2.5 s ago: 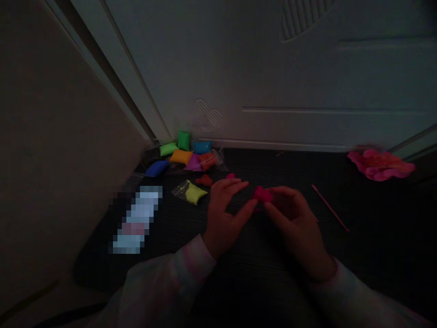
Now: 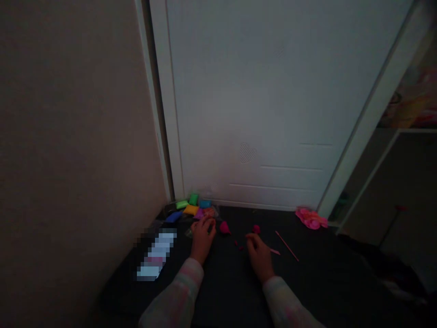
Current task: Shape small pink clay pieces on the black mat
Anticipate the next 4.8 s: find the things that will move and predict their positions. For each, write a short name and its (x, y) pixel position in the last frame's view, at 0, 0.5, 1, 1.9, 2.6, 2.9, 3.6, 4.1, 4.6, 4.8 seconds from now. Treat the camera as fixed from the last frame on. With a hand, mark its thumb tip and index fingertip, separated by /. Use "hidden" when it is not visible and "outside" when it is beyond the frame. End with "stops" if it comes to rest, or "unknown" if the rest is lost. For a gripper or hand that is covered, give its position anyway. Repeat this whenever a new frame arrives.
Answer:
red-orange clay lump: (209, 225) (211, 223) (235, 240) (232, 241) (233, 243) (233, 240) (234, 247) stops
left hand: (213, 227)/(215, 222) (211, 228)/(213, 224) (234, 238)/(234, 235) (235, 241)/(238, 242) (237, 242)/(239, 246) (236, 246)/(242, 242) (235, 240)/(233, 244) stops
right hand: (249, 240)/(244, 239) (250, 239)/(244, 237) (233, 247)/(231, 235) (237, 242)/(233, 238) (233, 250)/(230, 239) (236, 244)/(233, 242) (237, 243)/(233, 245) (246, 235)/(244, 237) (237, 244)/(233, 245) (237, 245)/(233, 247)

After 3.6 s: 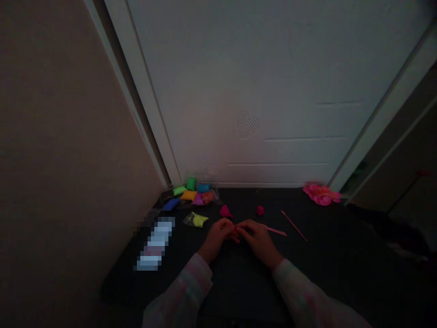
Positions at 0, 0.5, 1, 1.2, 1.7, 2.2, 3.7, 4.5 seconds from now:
red-orange clay lump: (235, 232) (234, 234) (234, 233) (233, 233) (224, 226) (214, 217) (211, 220) (211, 220)
left hand: (236, 226)/(234, 228) (238, 227)/(236, 228) (235, 226)/(235, 227) (236, 226)/(234, 227) (222, 217)/(228, 221) (216, 221)/(215, 211) (246, 237)/(244, 231) (223, 234)/(235, 233)
right hand: (238, 228)/(234, 230) (248, 219)/(246, 221) (238, 229)/(234, 229) (238, 230)/(234, 232) (240, 225)/(244, 229) (242, 223)/(245, 233) (248, 246)/(243, 240) (236, 283)/(228, 272)

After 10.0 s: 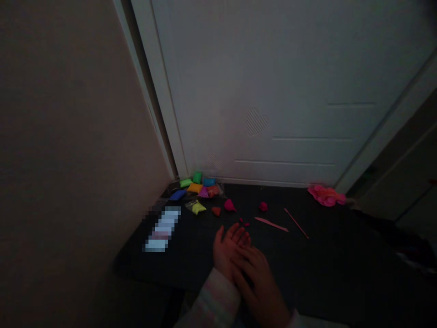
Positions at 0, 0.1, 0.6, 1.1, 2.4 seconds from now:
left hand: (225, 225)/(237, 226) (226, 225)/(238, 226) (227, 225)/(240, 226) (227, 225)/(240, 226) (237, 227)/(248, 232)
right hand: (236, 274)/(229, 257) (235, 276)/(228, 257) (234, 276)/(227, 254) (234, 276)/(228, 253) (238, 266)/(236, 267)

